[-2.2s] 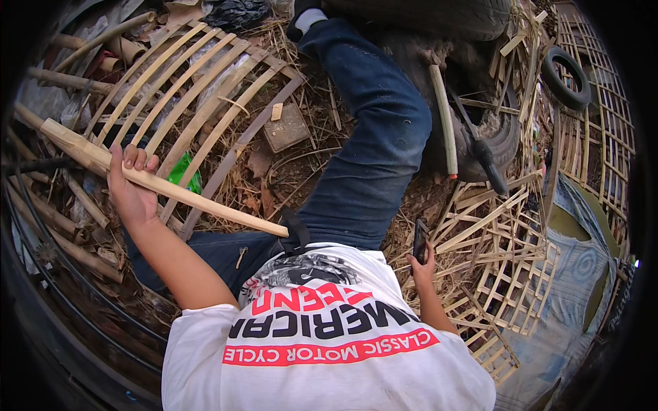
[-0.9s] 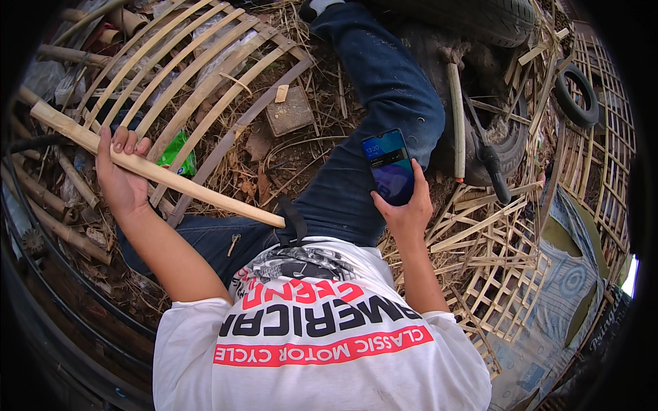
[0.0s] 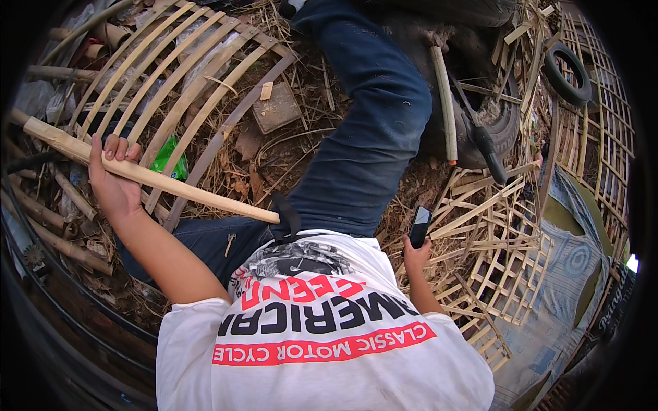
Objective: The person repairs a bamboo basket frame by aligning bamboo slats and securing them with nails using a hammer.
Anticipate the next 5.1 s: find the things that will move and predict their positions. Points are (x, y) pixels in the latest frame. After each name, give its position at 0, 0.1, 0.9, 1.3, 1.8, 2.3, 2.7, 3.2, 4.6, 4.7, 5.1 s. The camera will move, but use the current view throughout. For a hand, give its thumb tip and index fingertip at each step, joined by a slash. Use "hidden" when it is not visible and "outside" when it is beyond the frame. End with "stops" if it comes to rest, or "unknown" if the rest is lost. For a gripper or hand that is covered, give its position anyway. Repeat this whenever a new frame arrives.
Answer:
black smartphone: (419, 226) (417, 231) (403, 236) (387, 240) hidden hidden hidden hidden hidden hidden hidden
single bamboo slat: (151, 179) (153, 178) (128, 163) (91, 122) (123, 106) (179, 69) (207, 51) (244, 33) (287, 45) (281, 53) (239, 56)
slatted bamboo basket frame: (177, 98) (177, 98) (177, 98) (177, 98) (177, 98) (177, 98) (181, 100) (182, 101) (165, 94) (167, 90) (174, 82)
left hand: (93, 136)/(105, 155) (93, 134)/(105, 153) (102, 126)/(105, 132) (73, 79)/(72, 89) (99, 69)/(85, 87) (186, 114)/(170, 110) (197, 133)/(188, 129) (174, 128)/(166, 142) (120, 120)/(115, 144) (119, 120)/(115, 143) (129, 116)/(126, 138)
right hand: (404, 236)/(422, 237) (403, 240)/(418, 245) (397, 241)/(408, 246) (338, 164)/(341, 109) (256, 177)/(257, 174) (249, 135)/(248, 150) (259, 117)/(257, 131) (304, 108)/(299, 120) (324, 117)/(318, 132) (313, 118)/(309, 133) (268, 128)/(268, 143)

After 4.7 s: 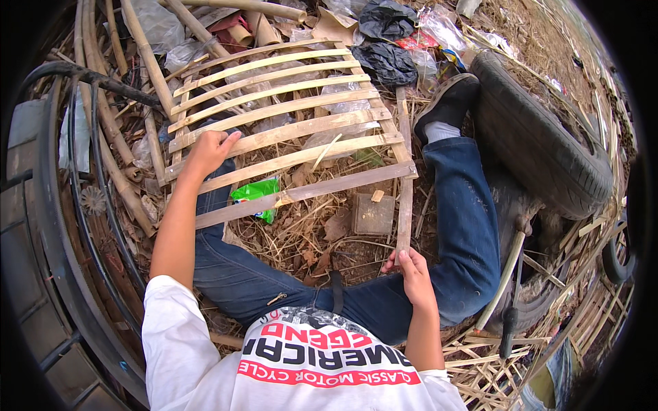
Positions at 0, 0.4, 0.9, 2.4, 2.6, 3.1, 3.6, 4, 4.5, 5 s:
single bamboo slat: (407, 177) (371, 154) (342, 119) (348, 139) (350, 140) (350, 143) stops
slatted bamboo basket frame: (288, 120) (297, 119) (307, 115) (299, 148) (301, 145) (302, 143) (304, 146) (303, 142) (296, 128) (307, 132)
left hand: (238, 135)/(223, 149) (251, 140)/(236, 154) (267, 148)/(251, 162) (275, 174)/(260, 188) (275, 173)/(258, 188) (276, 170)/(261, 185) (282, 177)/(267, 189) (276, 173)/(261, 184) (263, 156)/(245, 165) (275, 156)/(259, 166)
right hand: (401, 250)/(390, 258) (362, 235)/(355, 245) (364, 222)/(360, 233) (370, 217)/(365, 221) (372, 217)/(366, 221) (375, 214)/(369, 212) (376, 216)/(368, 215) (372, 211)/(366, 210) (362, 209)/(355, 209) (366, 210)/(360, 211)

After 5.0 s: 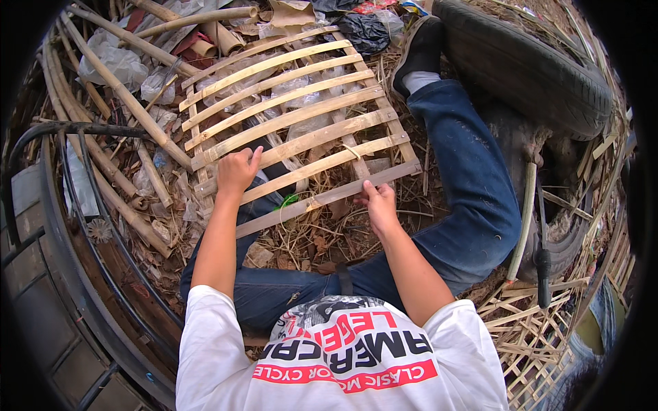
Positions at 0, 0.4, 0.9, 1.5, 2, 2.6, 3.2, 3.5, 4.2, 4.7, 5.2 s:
single bamboo slat: (337, 115) (347, 115) (347, 116) (346, 111) (349, 111) (346, 95) (350, 109) (348, 116) (351, 115) (352, 118) (348, 119)
slatted bamboo basket frame: (293, 119) (296, 118) (299, 113) (295, 110) (297, 110) (290, 103) (308, 112) (304, 119) (299, 122) (306, 118) (307, 114)
left hand: (262, 148)/(250, 163) (271, 146)/(256, 159) (273, 141)/(259, 153) (273, 137)/(257, 149) (279, 135)/(263, 146) (278, 115)/(253, 129) (287, 142)/(270, 155) (287, 149)/(269, 160) (290, 145)/(272, 156) (285, 146)/(266, 157) (277, 147)/(259, 158)
right hand: (365, 178)/(361, 181) (373, 183)/(373, 185) (373, 183)/(377, 183) (373, 177)/(380, 180) (375, 175)/(373, 175) (375, 156)/(374, 154) (375, 168)/(371, 170) (374, 178)/(374, 178) (377, 182)/(382, 179) (374, 183)/(376, 183) (365, 188)/(368, 188)

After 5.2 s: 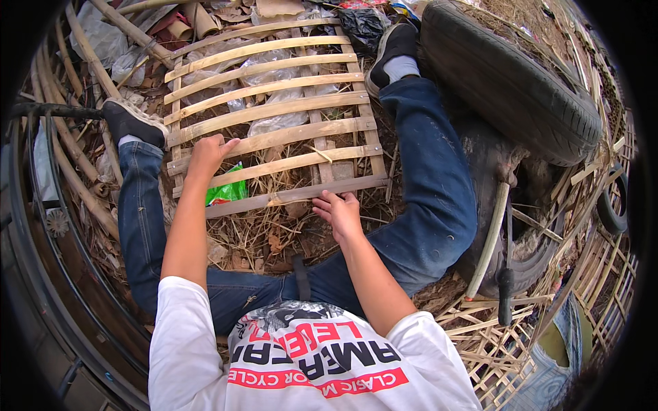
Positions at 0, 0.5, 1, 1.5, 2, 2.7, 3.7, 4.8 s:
slatted bamboo basket frame: (272, 108) (269, 111) (268, 113) (267, 115) (267, 118) (264, 118) (260, 127) (258, 126)
left hand: (238, 140)/(219, 149) (236, 141)/(217, 151) (232, 142)/(212, 154) (229, 143)/(210, 155) (229, 146)/(211, 161) (229, 149)/(212, 163) (295, 199)/(279, 178) (310, 211)/(309, 184)
right hand: (325, 190)/(328, 190) (325, 183)/(336, 176) (324, 183)/(337, 178) (324, 185)/(337, 180) (322, 186)/(335, 183) (323, 187)/(336, 179) (344, 203)/(352, 194) (335, 203)/(335, 187)

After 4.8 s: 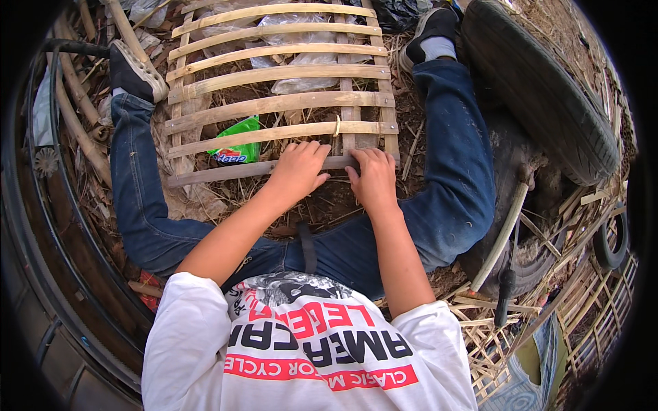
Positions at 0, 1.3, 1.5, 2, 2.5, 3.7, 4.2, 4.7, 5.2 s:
left hand: (323, 175)/(327, 146) (335, 170)/(346, 148) (336, 169)/(346, 147) (339, 166)/(346, 145) (345, 164)/(351, 146) (347, 165)/(351, 145) (345, 165)/(348, 146) (332, 155)/(339, 138) (328, 154)/(335, 140)
right hand: (351, 170)/(353, 153) (353, 167)/(354, 156) (356, 164)/(357, 153) (356, 160)/(360, 151) (356, 160)/(360, 150) (428, 114)/(430, 105) (497, 209)/(505, 196) (417, 256)/(421, 251) (421, 225)/(426, 223)

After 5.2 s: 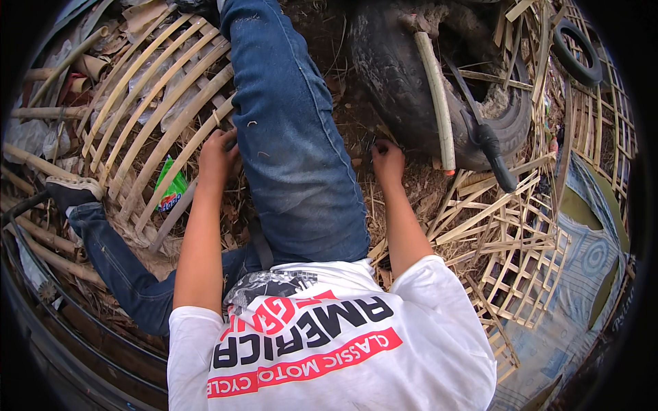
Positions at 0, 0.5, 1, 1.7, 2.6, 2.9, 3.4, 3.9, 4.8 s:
small metal nail: hidden hidden (371, 91) (263, 119) (264, 124) (262, 118) (249, 122) stops
left hand: (240, 144)/(238, 129) (249, 141)/(243, 124) (253, 140)/(246, 124) (256, 144)/(249, 125) (256, 145)/(250, 125) (256, 146)/(250, 124) (253, 145)/(247, 126) (254, 142)/(246, 124) (254, 133)/(246, 131)
right hand: (374, 147)/(378, 143) (380, 140)/(382, 140) (378, 94)/(387, 97) (263, 123)/(263, 117) (265, 125)/(266, 120) (263, 121)/(264, 115) (255, 125)/(257, 122) (256, 124)/(256, 121) (257, 128)/(250, 125)

